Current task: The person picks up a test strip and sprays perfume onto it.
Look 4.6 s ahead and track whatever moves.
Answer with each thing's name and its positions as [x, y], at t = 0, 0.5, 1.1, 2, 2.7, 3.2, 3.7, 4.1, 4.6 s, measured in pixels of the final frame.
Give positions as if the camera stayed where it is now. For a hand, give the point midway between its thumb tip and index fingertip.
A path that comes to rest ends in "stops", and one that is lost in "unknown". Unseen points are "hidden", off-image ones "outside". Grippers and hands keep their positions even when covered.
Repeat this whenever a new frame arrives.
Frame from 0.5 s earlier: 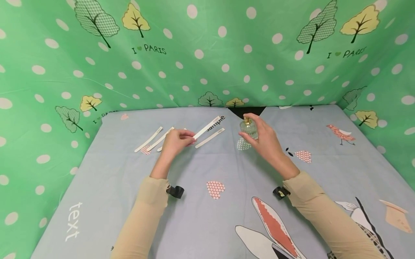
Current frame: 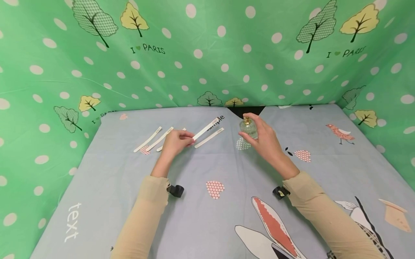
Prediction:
white paper test strip: [206, 129] [203, 132] [201, 135] stops
left hand: [191, 139] [190, 140] [186, 142] [179, 140] [171, 139] [167, 139] [161, 141] [156, 143] [154, 145]

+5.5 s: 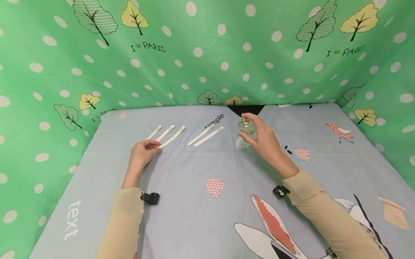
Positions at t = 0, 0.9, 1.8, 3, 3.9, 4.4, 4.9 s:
white paper test strip: [172, 138] [173, 136] [174, 135] [180, 134] [184, 130] [187, 130] [190, 131]
left hand: [156, 147] [157, 148] [156, 144] [160, 141] [165, 138] [168, 138] [170, 136]

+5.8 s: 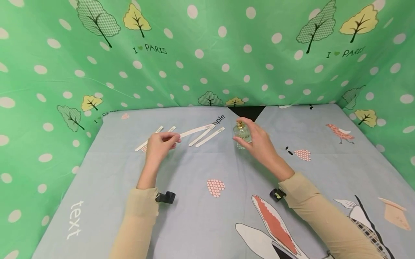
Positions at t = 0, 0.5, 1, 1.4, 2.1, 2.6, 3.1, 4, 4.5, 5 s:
white paper test strip: [196, 130] [199, 129] [202, 129] [204, 129] [206, 129] [209, 129] [211, 129] stops
left hand: [176, 136] [178, 135] [182, 135] [183, 134] [186, 134] [188, 134] stops

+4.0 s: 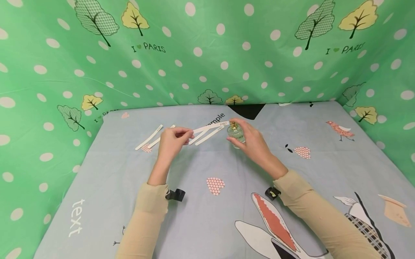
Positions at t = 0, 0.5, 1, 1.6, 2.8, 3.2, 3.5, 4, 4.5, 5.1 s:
white paper test strip: [211, 127] [212, 127] [211, 127] [207, 125] [202, 124] [200, 124] [197, 122] [195, 123] [192, 126] [192, 130]
left hand: [190, 132] [190, 131] [190, 132] [186, 130] [182, 131] [180, 130] [179, 129] [177, 130] [176, 133] [176, 137]

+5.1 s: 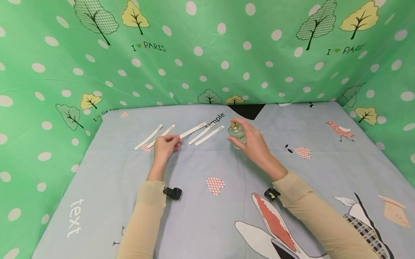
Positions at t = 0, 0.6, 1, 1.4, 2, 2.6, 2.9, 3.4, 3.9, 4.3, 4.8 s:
left hand: [176, 136] [173, 139] [170, 140] [167, 139] [160, 139] [153, 138] [150, 139] [146, 140] [144, 143] [145, 145] [145, 147]

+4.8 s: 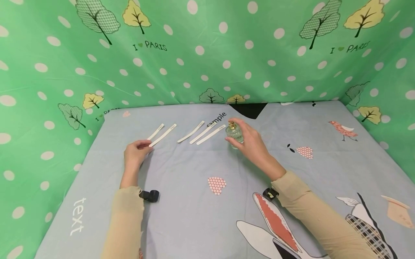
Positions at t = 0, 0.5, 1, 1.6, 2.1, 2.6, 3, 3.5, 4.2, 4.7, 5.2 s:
white paper test strip: [163, 135] [164, 136] [164, 136] [164, 136] [164, 136] [164, 135] [165, 135] [167, 134] [170, 133] [173, 131] [177, 130]
left hand: [147, 146] [148, 146] [148, 147] [149, 146] [148, 146] [147, 144] [148, 144] [150, 144] [154, 142] [156, 140] [160, 138]

